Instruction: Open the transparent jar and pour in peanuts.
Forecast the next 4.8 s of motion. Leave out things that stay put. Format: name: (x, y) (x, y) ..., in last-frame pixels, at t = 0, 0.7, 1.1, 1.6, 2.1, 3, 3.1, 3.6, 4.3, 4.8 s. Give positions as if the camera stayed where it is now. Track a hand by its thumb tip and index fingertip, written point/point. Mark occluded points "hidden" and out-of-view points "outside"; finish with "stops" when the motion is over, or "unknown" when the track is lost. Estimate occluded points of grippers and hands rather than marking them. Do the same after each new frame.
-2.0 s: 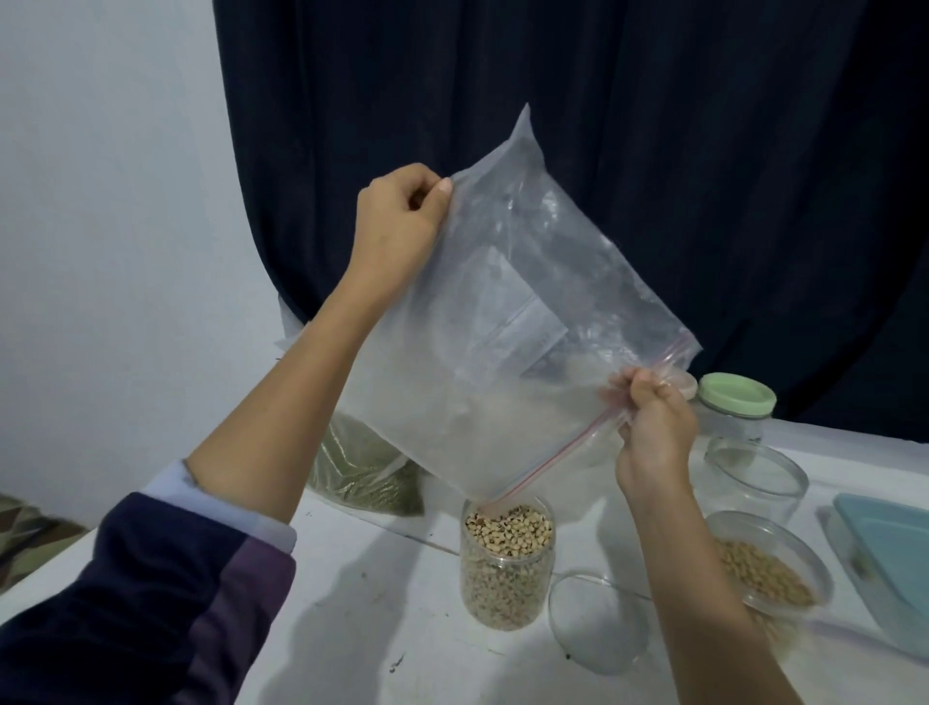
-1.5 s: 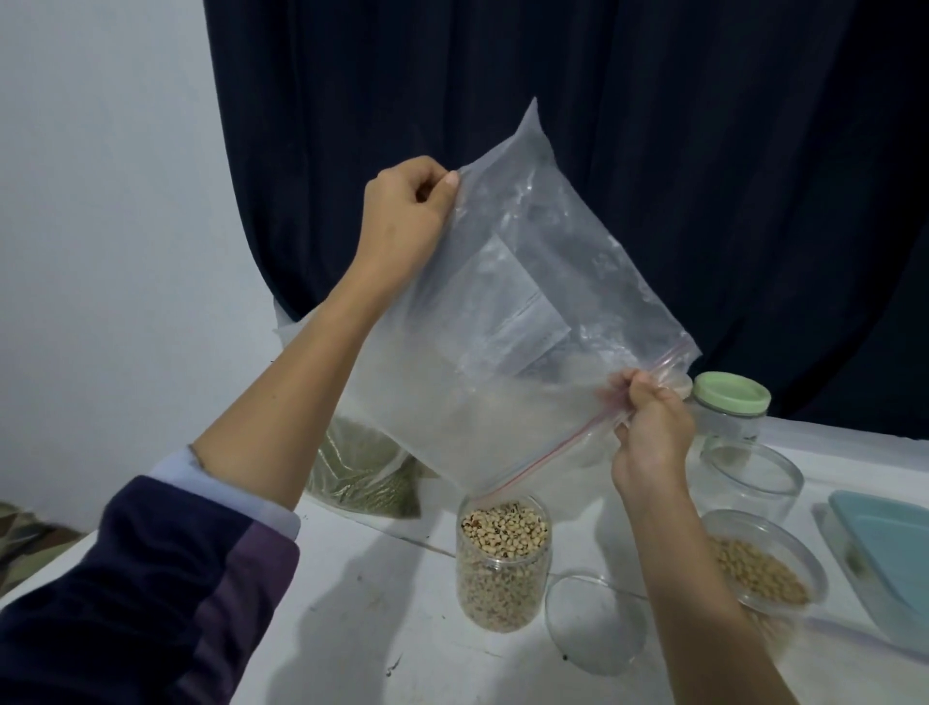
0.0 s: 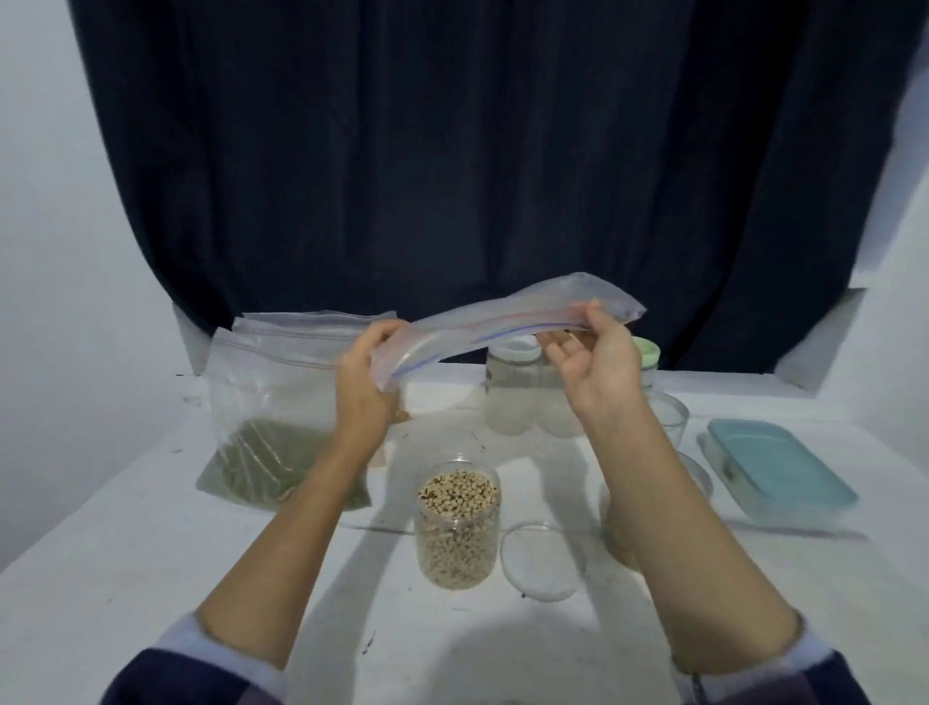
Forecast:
empty clear zip bag: (501, 320) (885, 515) (826, 632) (837, 649) (831, 661) (821, 648) stops
clear jar of tan beans: (631, 520) (631, 520) (631, 520) (631, 520) (631, 520) (631, 520) (631, 520) (642, 498) (627, 506) (669, 514)
left hand: (414, 346)/(419, 328) (725, 422)/(736, 442) (729, 525)/(689, 508) (804, 567)/(749, 532) (820, 609)/(749, 546) (812, 570)/(761, 532) (806, 568)/(746, 533) (719, 492)/(631, 442) (684, 486)/(583, 462) (733, 483)/(622, 446)
right hand: (588, 302)/(576, 300) outside/(914, 335) (829, 525)/(813, 510) (824, 573)/(819, 563) (847, 582)/(852, 557) (863, 530)/(823, 486) (864, 537)/(823, 490) (721, 543)/(700, 516) (679, 579)/(667, 523) (741, 478)/(727, 433)

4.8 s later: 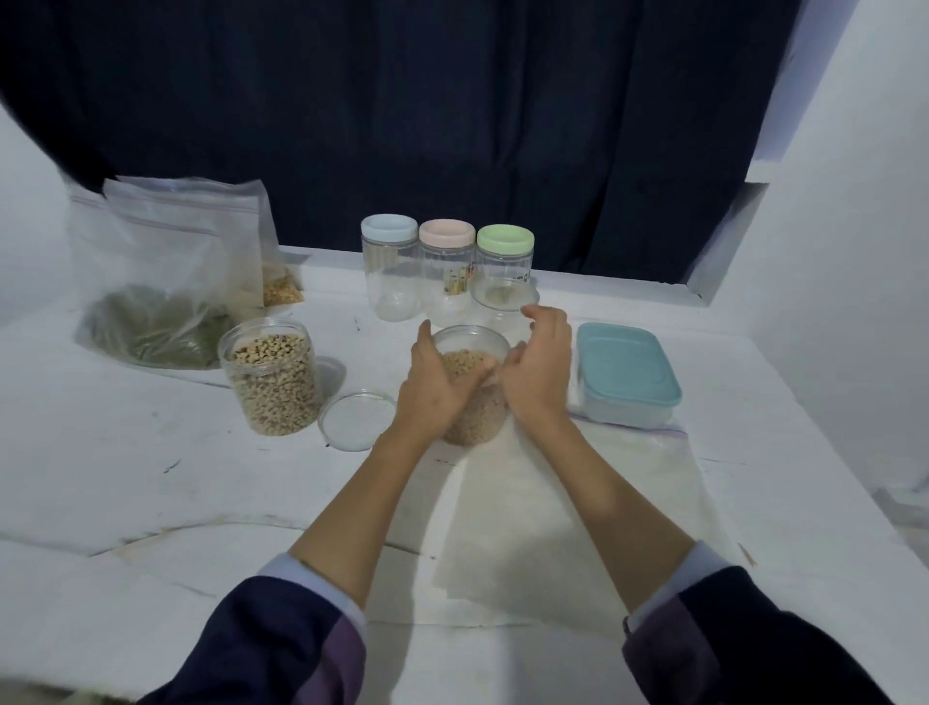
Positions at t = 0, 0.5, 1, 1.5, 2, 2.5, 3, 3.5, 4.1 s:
clear jar of pale speckled peanuts: (273, 378) (273, 378) (259, 373) (245, 369) (266, 372) (244, 372) (267, 398) (413, 435) (415, 432)
clear round lid: (359, 420) (357, 419) (331, 311) (257, 341) (275, 346) (236, 338) (261, 359) (423, 407) (428, 417)
left hand: (496, 349)/(427, 317) (232, 287)/(235, 278) (238, 307)/(276, 328) (255, 338)/(258, 336) (226, 328)/(273, 333) (237, 336)/(266, 334) (262, 357)/(290, 369) (386, 396)/(384, 411) (346, 372)/(364, 369)
right hand: (521, 350)/(521, 308) (318, 431)/(357, 368) (312, 296)/(362, 307) (278, 356)/(274, 324) (339, 318)/(328, 323) (201, 359)/(254, 316) (233, 374)/(287, 325) (437, 308)/(436, 312) (469, 295)/(494, 283)

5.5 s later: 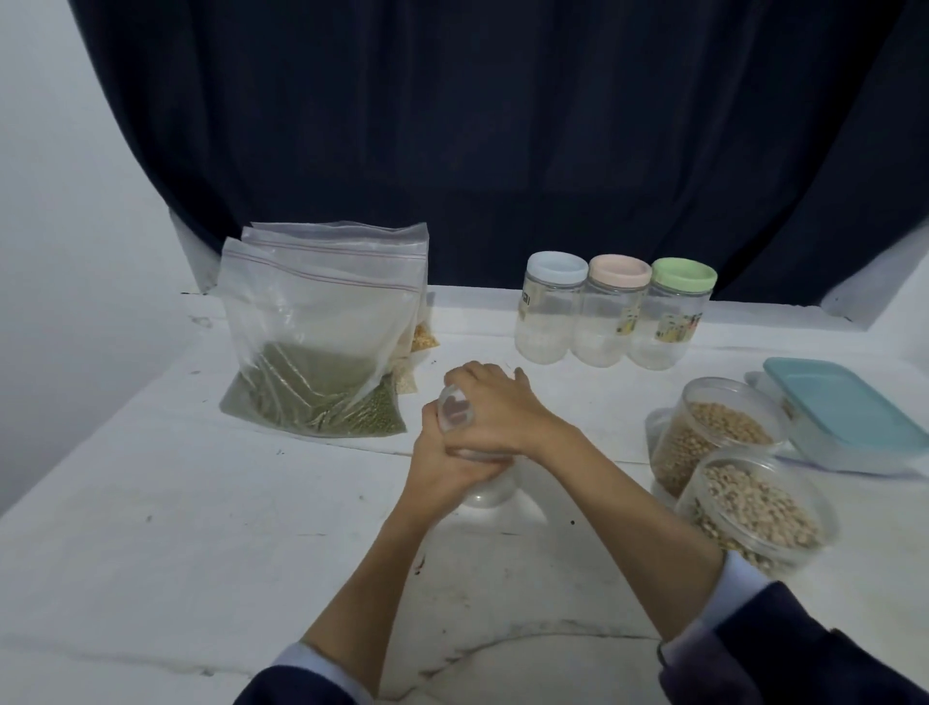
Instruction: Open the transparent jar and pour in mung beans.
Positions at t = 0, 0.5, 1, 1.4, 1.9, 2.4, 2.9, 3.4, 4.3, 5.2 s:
transparent round jar: (480, 458) (490, 465) (488, 471) (478, 460) (472, 468) (468, 479) stops
clear round lid: (476, 414) (485, 423) (481, 425) (562, 419) (550, 476) hidden hidden hidden hidden hidden
zip bag of mung beans: (316, 345) (316, 345) (316, 345) (316, 345) (316, 345) (313, 351) (317, 359) (288, 347) (276, 444) (246, 418)
right hand: (441, 431)/(444, 394) (419, 395)/(462, 397) (448, 465)/(444, 378) (559, 387)/(553, 397) (552, 458)/(578, 433) (401, 288)/(405, 270) (290, 277)/(310, 278) (255, 246)/(257, 257) (265, 336)/(260, 353) (242, 269)/(256, 289)

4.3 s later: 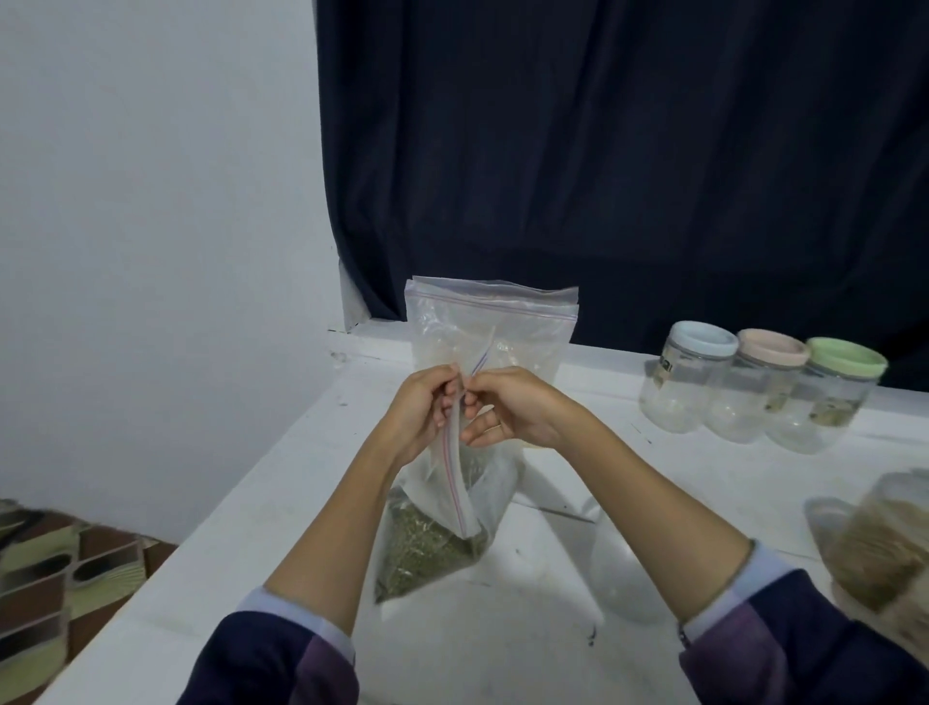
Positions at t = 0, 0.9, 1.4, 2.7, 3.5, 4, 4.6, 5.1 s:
zip bag of mung beans: (450, 487) (438, 457) (451, 495) (469, 502) (464, 503) (463, 488) (436, 428) (442, 427)
left hand: (455, 368)/(449, 394) (471, 328)/(490, 346) (468, 381)/(474, 391) (409, 378)/(397, 397) (458, 338)/(487, 341) (450, 334)/(446, 347) (359, 336)/(364, 334) (383, 330)/(387, 328)
right hand: (464, 386)/(465, 402) (466, 327)/(482, 346) (473, 382)/(478, 396) (539, 383)/(560, 382) (463, 445)/(464, 418) (484, 377)/(499, 402) (534, 348)/(535, 370) (410, 367)/(431, 370)

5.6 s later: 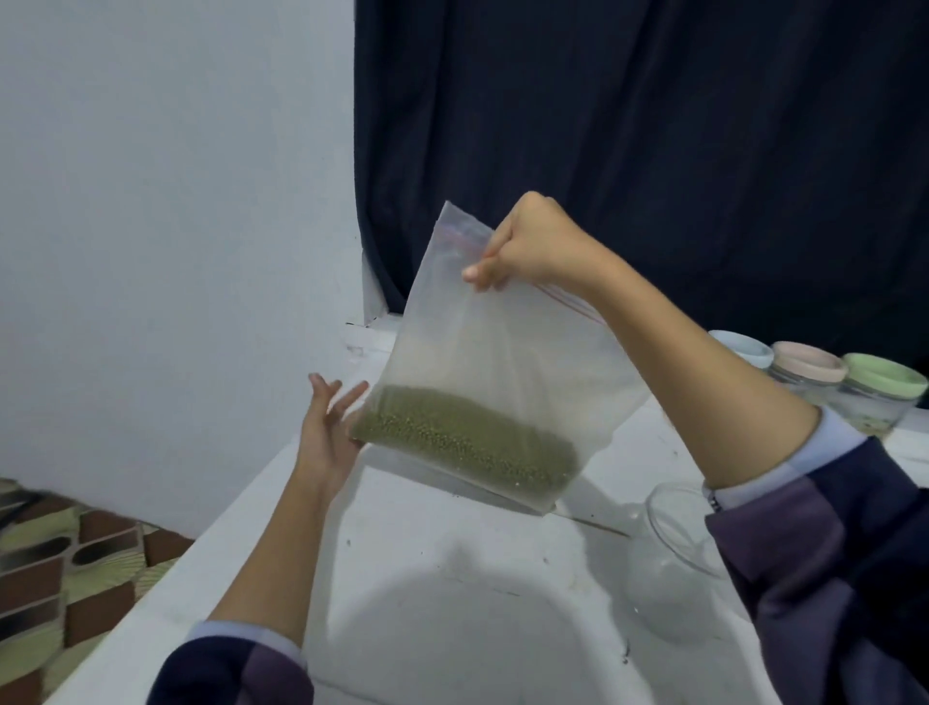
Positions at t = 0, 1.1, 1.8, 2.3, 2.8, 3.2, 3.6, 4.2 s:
zip bag of mung beans: (493, 371) (574, 326) (637, 367) (649, 375) stops
left hand: (317, 372)/(351, 382) (458, 245)/(472, 253) (497, 257)/(505, 258) (501, 216)/(542, 258) (498, 201)/(521, 252) (490, 201)/(518, 234) (490, 195)/(523, 224) (494, 188)/(528, 225)
right hand: (459, 272)/(476, 277) (637, 178)/(640, 200) (748, 259)/(742, 273) (779, 282)/(769, 306) (788, 289)/(771, 316) (794, 279)/(765, 309) (790, 271)/(762, 305) (782, 275)/(754, 308)

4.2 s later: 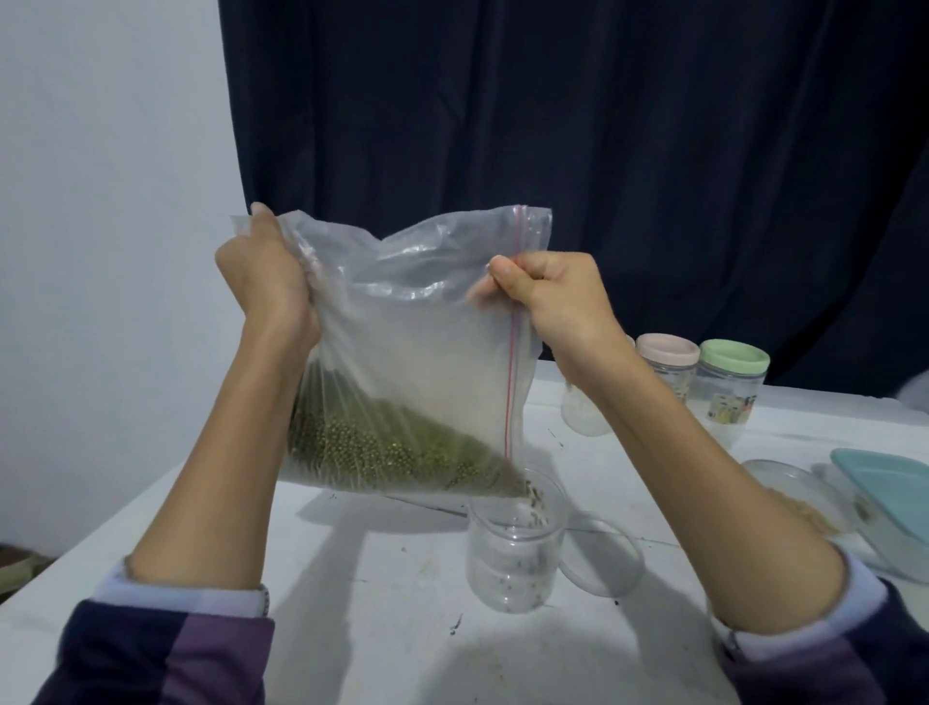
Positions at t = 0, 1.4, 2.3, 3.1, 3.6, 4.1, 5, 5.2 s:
zip bag of mung beans: (409, 356) (388, 348) (381, 351) (373, 357) (372, 355) (376, 358) (371, 358) (368, 359)
left hand: (257, 206)/(280, 233) (250, 232)/(238, 253) (279, 219)/(253, 239) (260, 212)/(237, 242) (248, 205)/(231, 240) (248, 219)/(236, 254) (238, 212)/(221, 252) (239, 213)/(223, 252)
right hand: (498, 260)/(479, 290) (470, 247)/(453, 282) (472, 256)/(452, 279) (462, 260)/(443, 280) stops

